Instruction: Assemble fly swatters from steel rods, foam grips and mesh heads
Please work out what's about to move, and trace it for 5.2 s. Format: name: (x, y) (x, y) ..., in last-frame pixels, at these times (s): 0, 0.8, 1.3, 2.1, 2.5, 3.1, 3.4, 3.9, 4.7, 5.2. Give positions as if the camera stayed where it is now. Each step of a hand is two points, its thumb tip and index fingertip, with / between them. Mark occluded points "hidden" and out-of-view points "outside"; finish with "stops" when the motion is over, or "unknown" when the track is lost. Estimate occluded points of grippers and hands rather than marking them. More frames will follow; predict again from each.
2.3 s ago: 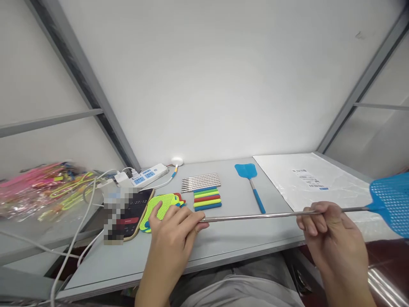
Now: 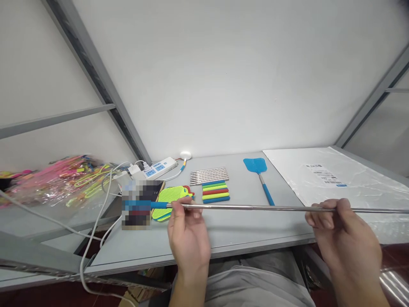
blue telescopic fly swatter: (294, 209) (246, 209) (261, 213) (273, 218) (257, 212) (250, 220) (246, 225) (265, 229) (270, 194) (245, 176)
left hand: (177, 204)/(190, 202) (102, 226)/(116, 224) (126, 226)/(142, 224) (211, 224)/(223, 220) (176, 215)/(180, 213) (174, 224)/(195, 225) (177, 237)/(202, 238) (217, 221)/(241, 222) (275, 221)/(272, 234) (255, 185)/(249, 181)
right hand: (339, 201)/(324, 207) (327, 195)/(314, 197) (320, 197)/(314, 206) (279, 213)/(267, 215) (325, 195)/(308, 199) (295, 208)/(275, 196) (286, 211)/(266, 198) (266, 219)/(241, 202) (274, 184)/(264, 188) (267, 197)/(266, 190)

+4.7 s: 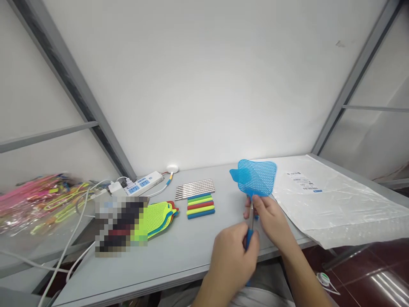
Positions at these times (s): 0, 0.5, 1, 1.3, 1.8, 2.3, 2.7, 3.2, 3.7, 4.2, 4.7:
blue telescopic fly swatter: (252, 205) (232, 187) (235, 187) (235, 189) (236, 188) (237, 192) stops
left hand: (255, 232)/(253, 246) (240, 195)/(235, 191) (244, 202)/(238, 195) (244, 203)/(241, 198) (244, 204)/(243, 197) (249, 222)/(245, 206) (248, 222)/(245, 206) (248, 222)/(246, 206) (248, 223)/(246, 207) (226, 220)/(226, 208) (197, 222)/(197, 215)
right hand: (252, 195)/(245, 199) (251, 207)/(250, 200) (253, 209)/(249, 202) (252, 209)/(249, 202) (253, 210)/(247, 204) (256, 210)/(248, 203) (257, 211)/(248, 204) (251, 210)/(248, 201) (251, 210)/(247, 201) (250, 206)/(247, 199) (203, 183)/(200, 185)

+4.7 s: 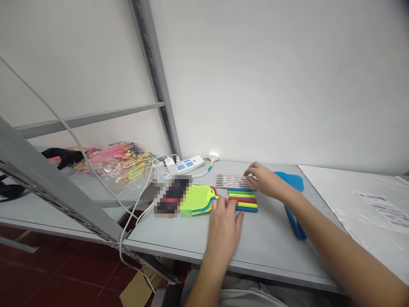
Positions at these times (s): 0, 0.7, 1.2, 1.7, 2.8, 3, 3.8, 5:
telescopic steel rod: hidden (235, 173) (257, 155) (353, 237) (326, 239) (323, 236) (317, 230) (300, 224)
blue foam grip: (245, 209) (245, 209) (246, 215) (249, 216) (259, 222) (264, 227) (253, 221) (250, 220)
neon yellow foam grip: (245, 205) (245, 205) (245, 205) (245, 205) (245, 205) (245, 205) (245, 205) (281, 210)
left hand: (240, 212)/(240, 206) (242, 216)/(242, 213) (243, 216)/(242, 213) (246, 217)/(245, 217) (266, 224)/(264, 231) (271, 231)/(270, 238) (252, 225)/(255, 222) (249, 220)/(251, 221)
right hand: (248, 175)/(244, 177) (231, 175)/(231, 171) (255, 157)/(255, 156) (336, 224)/(336, 243) (336, 234)/(313, 236) (330, 228)/(305, 225) (326, 224)/(306, 227) (286, 220)/(285, 216)

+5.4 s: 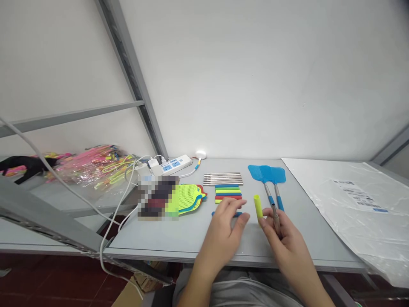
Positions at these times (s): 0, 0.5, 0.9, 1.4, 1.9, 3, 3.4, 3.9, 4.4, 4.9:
telescopic steel rod: (276, 218) (329, 216) (297, 199) (272, 208) (241, 220) (170, 196) (150, 189) (157, 186) (222, 206) (255, 220)
neon yellow foam grip: (259, 211) (249, 221) (242, 225) (230, 228) (204, 235) (149, 213) (136, 207) (147, 202) (200, 219) (242, 226)
neon yellow mesh swatter head: (183, 197) (183, 197) (183, 197) (183, 197) (183, 197) (183, 197) (184, 202) (187, 207) (280, 168) (323, 206)
left hand: (249, 216)/(252, 205) (252, 219)/(259, 225) (247, 225)/(253, 227) (237, 219)/(245, 219) (176, 204)/(206, 211) unknown
right hand: (261, 220)/(259, 213) (320, 196)/(309, 210) (303, 179)/(291, 196) (284, 174)/(277, 189) (268, 179)/(257, 200) (173, 210)/(175, 192) (189, 215)/(183, 201) (198, 205)/(191, 204) (284, 179)/(279, 180) (310, 212)/(305, 214)

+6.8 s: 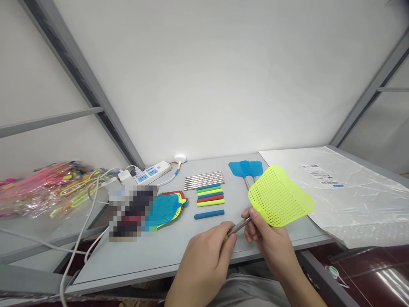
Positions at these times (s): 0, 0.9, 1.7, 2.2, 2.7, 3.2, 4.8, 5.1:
telescopic steel rod: (232, 232) (248, 211) (232, 233) (232, 220) (263, 221) (283, 220) (235, 216) (262, 216)
neon yellow foam grip: hidden (151, 223) (136, 257) (58, 251) (79, 241) (138, 237) (95, 231) (134, 225)
neon yellow mesh swatter head: (280, 197) (356, 199) (352, 205) (383, 199) hidden hidden outside outside
left hand: (235, 236)/(240, 236) (192, 219)/(199, 213) (221, 223)/(229, 238) (167, 213)/(170, 239) (178, 212)/(184, 237) (176, 218)/(190, 239) (120, 219)/(146, 226) (156, 218)/(180, 214)
right hand: (251, 210)/(242, 215) (315, 197)/(304, 198) (281, 217)/(269, 225) (337, 195)/(331, 200) (306, 208)/(293, 215) (348, 202)/(349, 212) (321, 199)/(307, 204) (299, 207)/(289, 212)

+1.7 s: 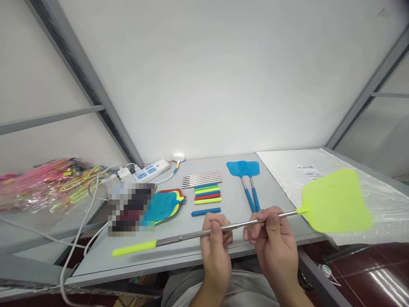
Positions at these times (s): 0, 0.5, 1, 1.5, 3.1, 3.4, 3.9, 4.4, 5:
telescopic steel rod: (227, 228) (226, 215) (256, 217) (274, 215) (230, 212) (256, 213) (275, 221) (275, 213) (248, 208)
neon yellow foam grip: (135, 248) (62, 240) (81, 232) (137, 230) (97, 223) (133, 218) (177, 226) (174, 216) (145, 215)
neon yellow mesh swatter head: (336, 201) (363, 195) hidden hidden (398, 194) outside (399, 214) (404, 210) (382, 198)
left hand: (217, 218)/(224, 233) (165, 209)/(168, 233) (176, 207)/(181, 232) (174, 213)/(187, 233) (119, 214)/(145, 220) (154, 213)/(178, 210) (207, 218)/(226, 211) (200, 212)/(220, 206) (159, 205)/(171, 201)
right hand: (273, 213)/(261, 220) (326, 193)/(320, 198) (296, 205)/(285, 212) (336, 200)/(336, 209) (312, 197)/(298, 202) (291, 204)/(282, 209) (265, 215)/(258, 220) (276, 211)/(269, 210) (297, 201)/(292, 201)

